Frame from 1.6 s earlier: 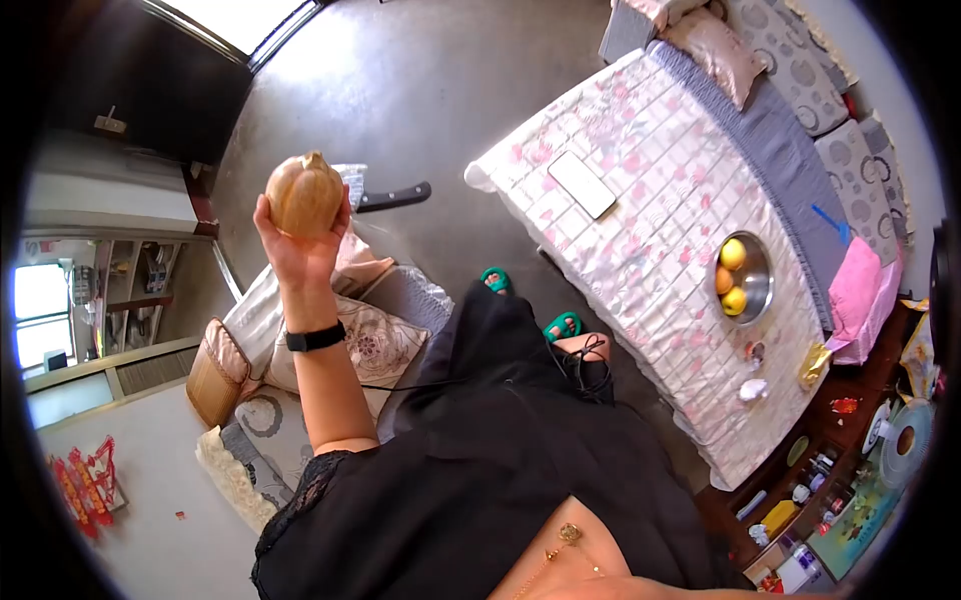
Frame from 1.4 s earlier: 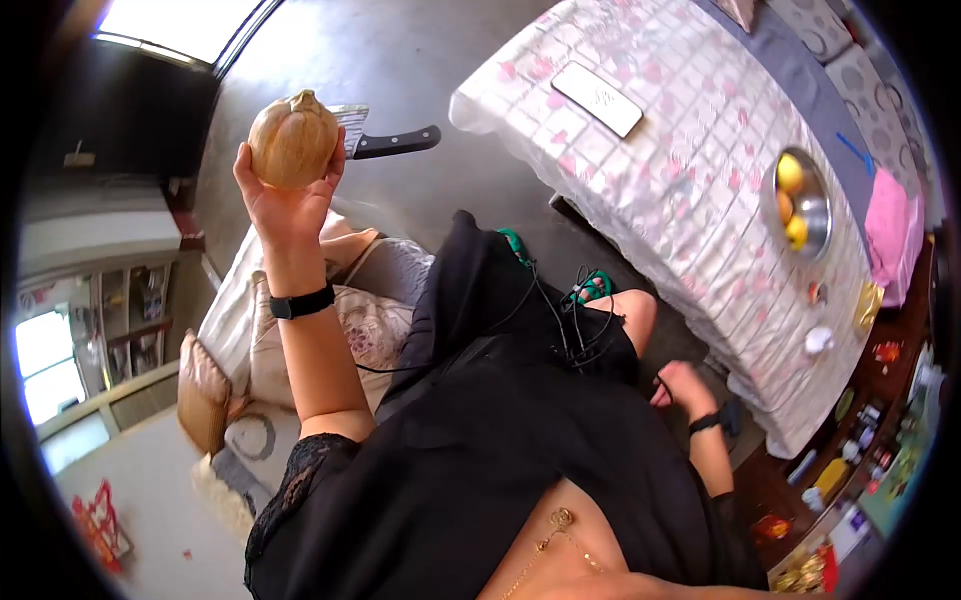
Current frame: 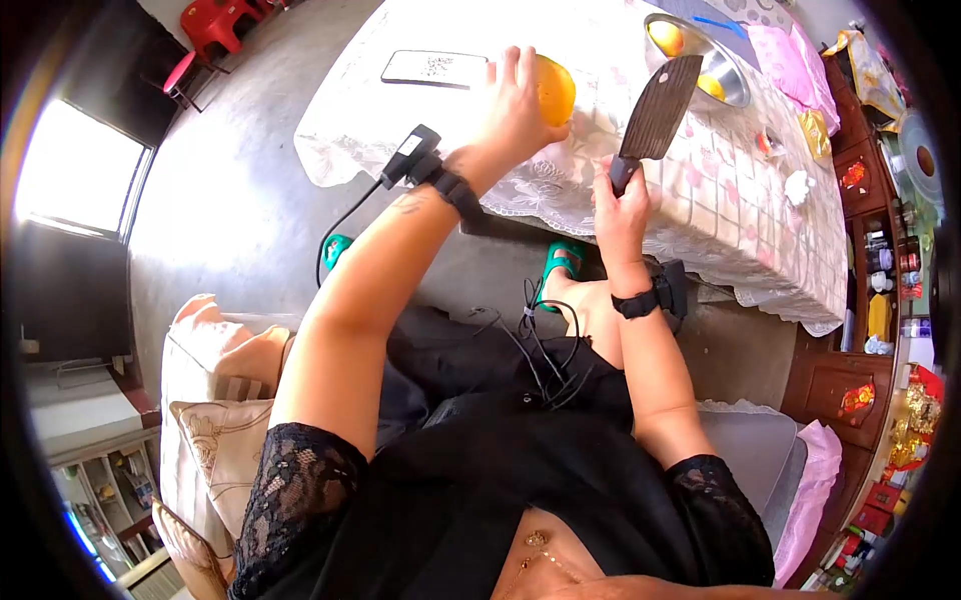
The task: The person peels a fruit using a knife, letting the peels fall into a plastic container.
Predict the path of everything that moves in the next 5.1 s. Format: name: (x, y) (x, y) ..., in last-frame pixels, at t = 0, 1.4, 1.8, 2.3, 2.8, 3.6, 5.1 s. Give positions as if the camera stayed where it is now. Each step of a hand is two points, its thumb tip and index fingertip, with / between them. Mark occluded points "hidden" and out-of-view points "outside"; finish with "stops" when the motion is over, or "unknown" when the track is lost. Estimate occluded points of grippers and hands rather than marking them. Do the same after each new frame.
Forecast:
cut piece of orange squash: (550, 91) (549, 97) (549, 97) (549, 97) (549, 97) (549, 97) (472, 265)
cleaver with black handle: (653, 120) (442, 252) (443, 239) (444, 235) (441, 214) (448, 204) (477, 218)
white plastic container: hidden hidden hidden hidden (377, 225) (466, 264) (477, 229)
left hand: (560, 121)/(527, 48) (382, 143)/(386, 141) (388, 142)/(392, 142) (381, 153)/(383, 153) (345, 227)/(341, 226) (437, 229)/(435, 230) (453, 235)/(476, 251)
right hand: (601, 173)/(605, 166) (485, 268)/(482, 251) (482, 254)/(481, 240) (481, 251)/(478, 238) (476, 245)/(472, 223) (495, 242)/(494, 228) (495, 240)/(480, 214)

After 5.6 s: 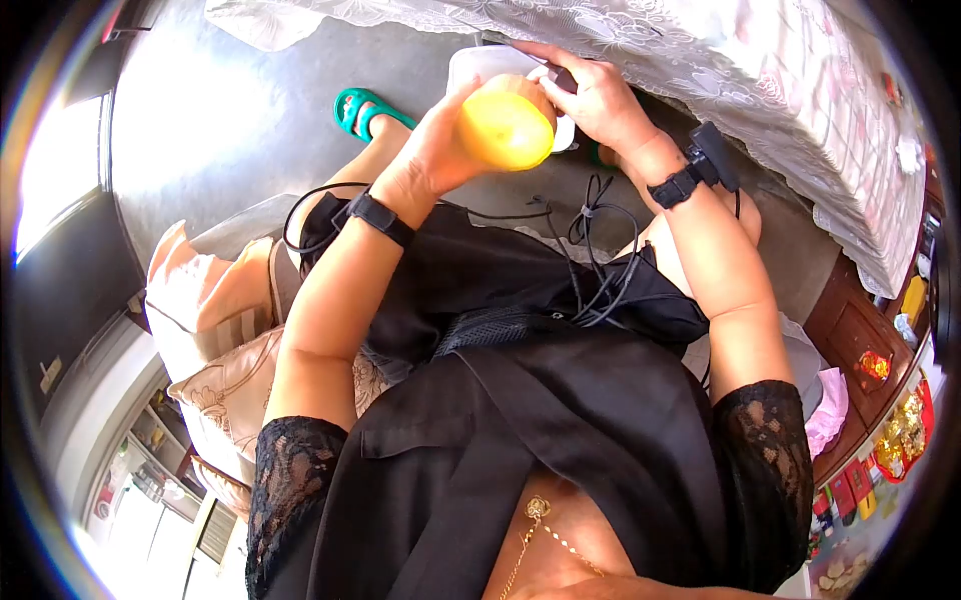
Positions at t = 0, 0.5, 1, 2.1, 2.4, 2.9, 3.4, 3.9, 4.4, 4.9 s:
cut piece of orange squash: (506, 124) (508, 93) (504, 129) (512, 121) (504, 132) (505, 135) (506, 130) stops
cleaver with black handle: (522, 58) (463, 117) (485, 100) (506, 81) (499, 103) (502, 105) (520, 98) (519, 92) (517, 90) (528, 86)
left hand: (470, 71)/(521, 85) (476, 75)/(513, 78) (493, 82)/(516, 84) (490, 92)/(506, 87) (493, 95)/(501, 88) (494, 104)/(505, 93) (508, 113)/(497, 102) (515, 115)/(500, 102) (521, 119)/(501, 99) (524, 122)/(507, 94)
right hand: (539, 83)/(518, 47) (531, 143)/(501, 94) (543, 131)/(525, 87) (550, 116)/(542, 86) (549, 127)/(539, 92) (552, 126)/(541, 95) (552, 121)/(546, 111) (552, 115)/(544, 108) (551, 115)/(546, 107) (557, 115)/(554, 104)

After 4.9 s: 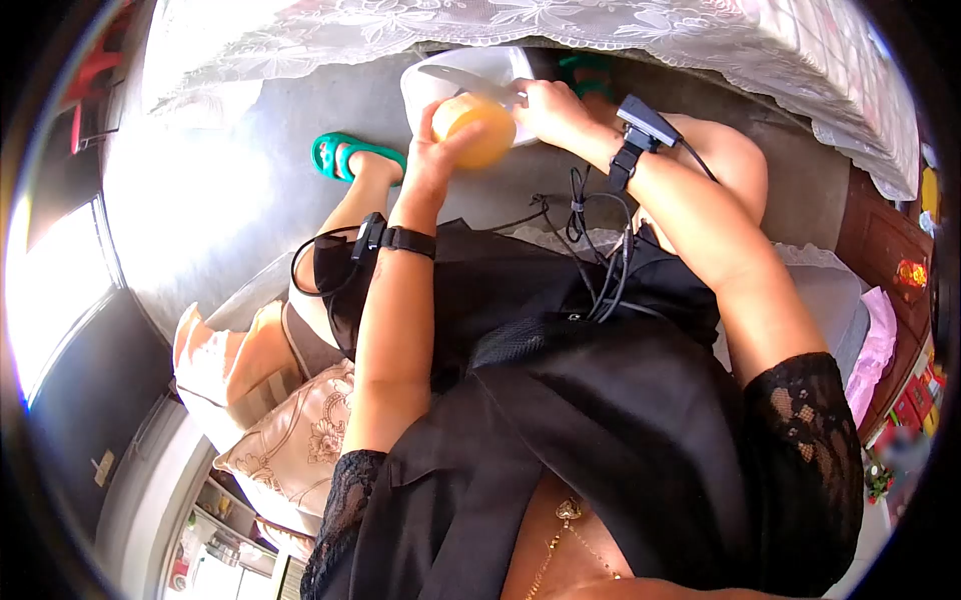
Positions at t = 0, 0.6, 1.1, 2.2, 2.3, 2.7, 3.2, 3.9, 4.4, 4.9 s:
cut piece of orange squash: (475, 130) (463, 132) (455, 145) (468, 125) (469, 124) (469, 141) (470, 134) (463, 121) (437, 99) (441, 97)
cleaver with black handle: (478, 84) (446, 100) (442, 119) (473, 88) (474, 88) (445, 117) (454, 107) (465, 76) (437, 118) (440, 124)
left hand: (480, 122)/(458, 99) (427, 101)/(454, 98) (418, 100)/(452, 98) (438, 107)/(458, 102) (441, 107)/(462, 104) (461, 115)/(474, 103) (463, 119)/(458, 110) (450, 112)/(446, 107) (414, 100)/(444, 93) (417, 106)/(449, 97)
right hand: (516, 105)/(510, 94) (502, 113)/(483, 89) (498, 124)/(480, 101) (510, 106)/(501, 96) (508, 106)/(498, 95) (494, 121)/(482, 103) (504, 117)/(491, 104) (505, 91)/(500, 83) (502, 124)/(478, 96) (509, 123)/(478, 96)

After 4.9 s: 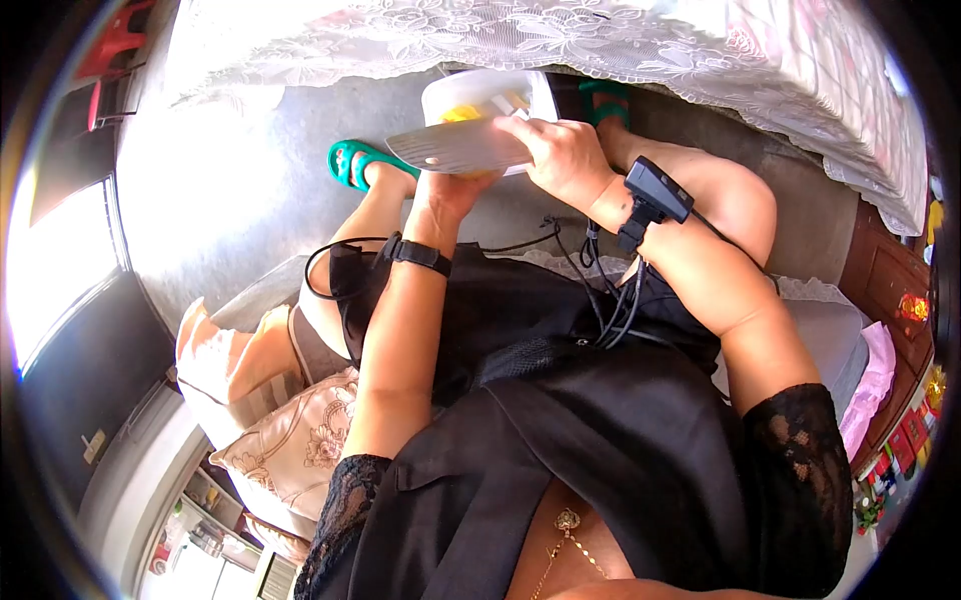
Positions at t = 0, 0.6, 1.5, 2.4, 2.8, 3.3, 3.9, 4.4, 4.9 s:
cut piece of orange squash: (464, 117) (473, 155) (484, 151) (480, 164) (470, 130) (481, 167) (480, 160) (485, 159) (471, 162)
cleaver with black handle: (463, 145) (467, 133) (468, 116) (466, 148) (464, 153) (468, 147) (478, 123) (483, 130) (458, 140)
left hand: (439, 124)/(471, 118) (449, 124)/(471, 124) (471, 129)/(475, 113) (488, 152)/(464, 124) (480, 148)/(465, 126) (484, 151)/(471, 130) (484, 162)/(468, 131) (485, 164)/(471, 131) (471, 145)/(453, 130)
right hand: (530, 149)/(502, 121) (524, 140)/(515, 125) (524, 137)/(509, 112) (522, 159)/(506, 132) (523, 161)/(504, 133) (521, 153)/(510, 131) (528, 138)/(520, 126) (535, 139)/(526, 129) (517, 150)/(498, 128)

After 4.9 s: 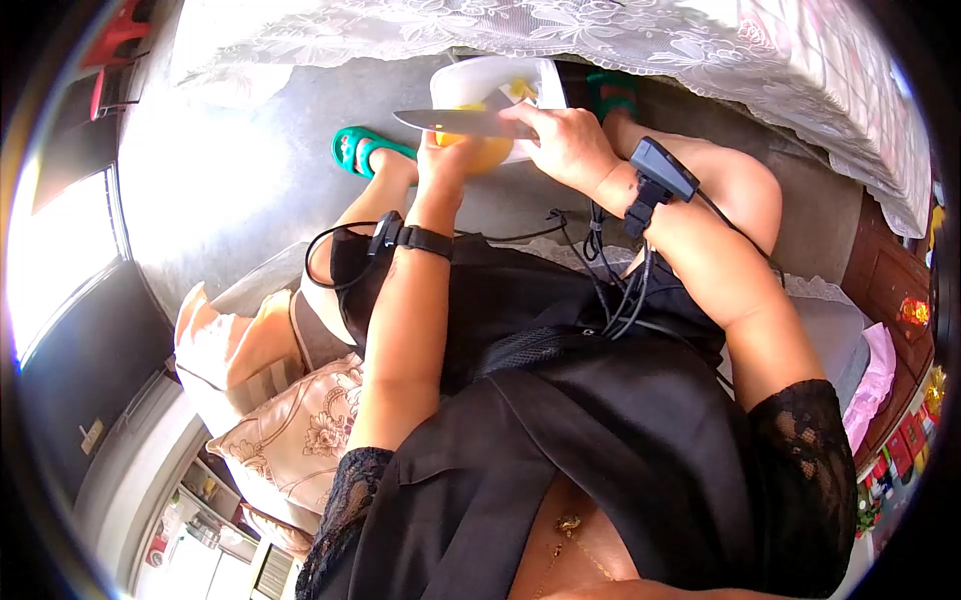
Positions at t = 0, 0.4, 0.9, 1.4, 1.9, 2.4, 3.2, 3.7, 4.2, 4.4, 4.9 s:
cleaver with black handle: (467, 123) (474, 122) (482, 104) (472, 120) (489, 101) (469, 120) (474, 108) (535, 119) (474, 107) (470, 124) (469, 133)
left hand: (480, 130)/(461, 115) (482, 138)/(467, 116) (477, 140)/(457, 116) (478, 140)/(460, 112) (475, 134)/(455, 111) (479, 131)/(460, 109) (479, 139)/(468, 106) (485, 141)/(478, 106) (483, 136)/(473, 115) (495, 139)/(492, 118) (485, 130)/(482, 114)
right hand: (526, 135)/(508, 112) (528, 136)/(514, 114) (535, 124)/(526, 110) (529, 134)/(512, 110) (535, 123)/(526, 108) (525, 136)/(510, 110) (531, 124)/(514, 102) (550, 127)/(542, 116) (523, 124)/(512, 106) (528, 137)/(512, 112) (527, 145)/(512, 115)

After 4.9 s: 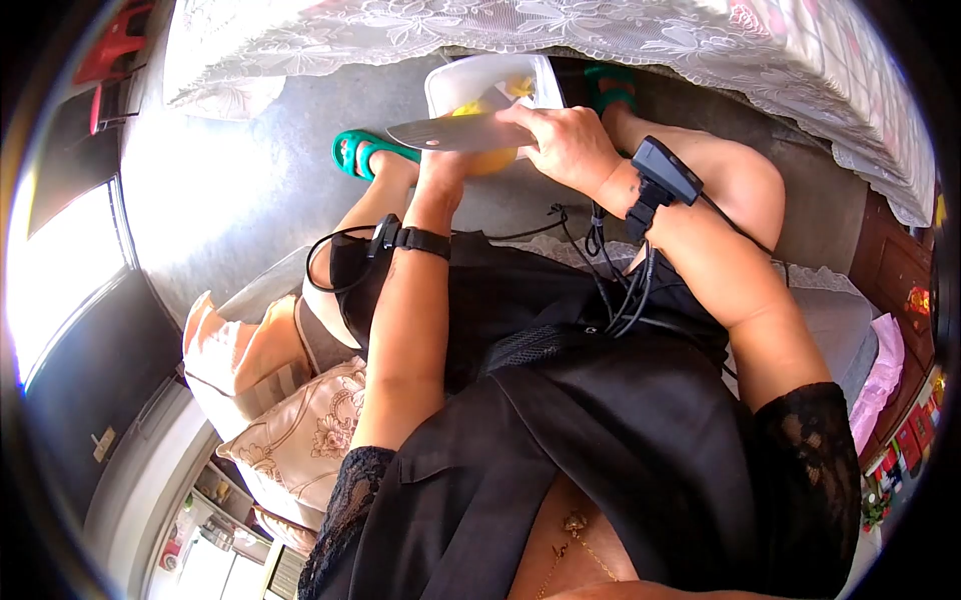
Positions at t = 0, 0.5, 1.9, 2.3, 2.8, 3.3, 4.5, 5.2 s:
cut piece of orange squash: (483, 154) (477, 136) (475, 147) stops
cleaver with black handle: (463, 133) (477, 100) (460, 128) (468, 124) (481, 118) (486, 113) (467, 132) (467, 129)
left hand: (480, 130)/(477, 113) (484, 146)/(468, 108) (476, 135)/(465, 114) (476, 141)/(460, 116) (482, 148)/(462, 126) (484, 143)/(460, 127) (478, 128)/(473, 114) (484, 144)/(464, 108)
right hand: (522, 144)/(505, 114) (530, 118)/(520, 104) (515, 142)/(500, 117) (519, 136)/(503, 114) (528, 129)/(515, 121) (525, 128)/(519, 120) (525, 140)/(509, 116) (521, 138)/(508, 118)

